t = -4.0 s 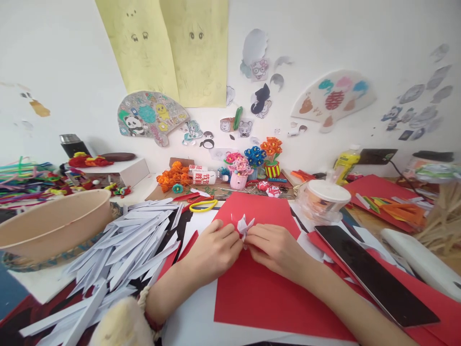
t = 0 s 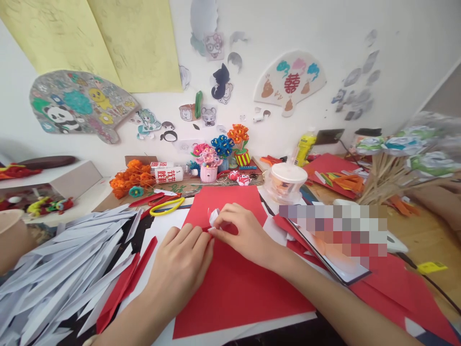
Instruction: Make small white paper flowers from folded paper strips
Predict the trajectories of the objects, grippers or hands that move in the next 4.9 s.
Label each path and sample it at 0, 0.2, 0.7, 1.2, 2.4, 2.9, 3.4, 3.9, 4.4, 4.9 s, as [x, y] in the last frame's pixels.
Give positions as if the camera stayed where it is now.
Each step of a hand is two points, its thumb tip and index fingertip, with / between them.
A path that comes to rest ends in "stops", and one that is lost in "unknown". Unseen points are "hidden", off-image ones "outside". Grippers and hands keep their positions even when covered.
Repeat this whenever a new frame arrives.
small white folded paper flower: [214, 220] [214, 221] [215, 224] [217, 225] [217, 228] stops
left hand: [211, 243]/[207, 251] [212, 244]/[209, 252] [212, 245]/[209, 256] [211, 246]/[209, 260] [212, 246]/[212, 257] [213, 244]/[211, 257] [208, 243]/[206, 258] [210, 247]/[208, 264] stops
right hand: [210, 231]/[215, 235] [211, 232]/[215, 236] [217, 225]/[217, 228] [218, 227]/[218, 229] [216, 233]/[218, 234] [214, 231]/[218, 230] [217, 222]/[219, 225] [221, 227]/[223, 229] [219, 223]/[223, 226] [217, 229]/[226, 230]

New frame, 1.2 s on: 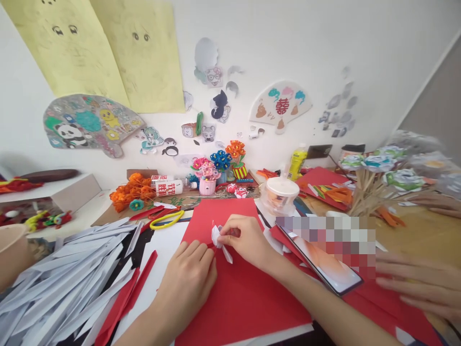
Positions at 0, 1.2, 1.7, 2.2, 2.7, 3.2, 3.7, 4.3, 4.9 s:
left hand: [212, 258]/[210, 273] [213, 258]/[213, 270] [214, 256]/[212, 270] [210, 255]/[207, 270] [212, 259]/[210, 276] [213, 259]/[212, 275] [210, 259]/[210, 274] [212, 260]/[212, 278] [200, 245]/[204, 254]
right hand: [219, 239]/[219, 241] [216, 245]/[218, 246] [215, 243]/[219, 242] [218, 234]/[220, 237] [222, 239]/[223, 241] [220, 236]/[224, 238] [218, 241]/[226, 242] [224, 237]/[228, 241] [218, 240]/[215, 218]

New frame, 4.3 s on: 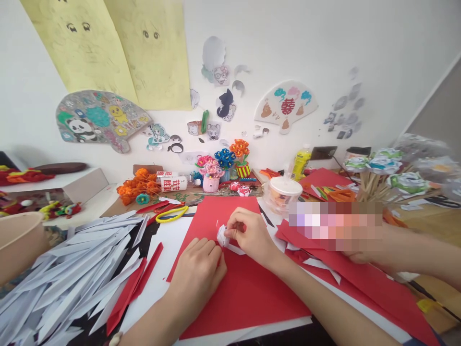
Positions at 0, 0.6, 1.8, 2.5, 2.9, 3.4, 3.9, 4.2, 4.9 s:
small white folded paper flower: [223, 236] [219, 228] [220, 238] [219, 235] [219, 232] [216, 237] [218, 234] stops
left hand: [215, 253]/[214, 270] [204, 239]/[207, 247] [210, 244]/[221, 235] [214, 248]/[217, 230] [211, 244]/[212, 245] [205, 247]/[207, 259] [211, 247]/[210, 259] stops
right hand: [227, 232]/[231, 236] [221, 234]/[218, 213] [224, 237]/[214, 222] [224, 233]/[217, 213] [222, 233]/[217, 212] [215, 239]/[225, 244] [220, 231]/[222, 236] [221, 231]/[224, 234] [217, 242]/[228, 240]

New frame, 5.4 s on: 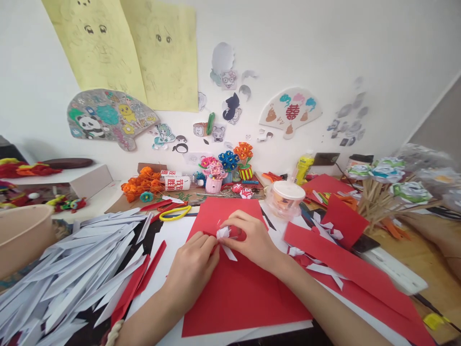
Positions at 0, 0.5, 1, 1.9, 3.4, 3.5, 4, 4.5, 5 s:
small white folded paper flower: [223, 235] [221, 232] [215, 229] stops
left hand: [213, 246]/[215, 256] [212, 242]/[213, 251] [211, 237]/[211, 245] [215, 239]/[219, 238] [214, 244]/[215, 248] [215, 244]/[216, 248] [212, 243]/[216, 246] [216, 249]/[221, 248] [214, 245]/[221, 247]
right hand: [220, 238]/[220, 229] [225, 226]/[221, 217] [221, 246]/[217, 236] [224, 243]/[215, 240] [223, 242]/[216, 240] [223, 241]/[216, 242] [228, 240]/[222, 243] [229, 244]/[227, 252] [232, 242]/[231, 255]

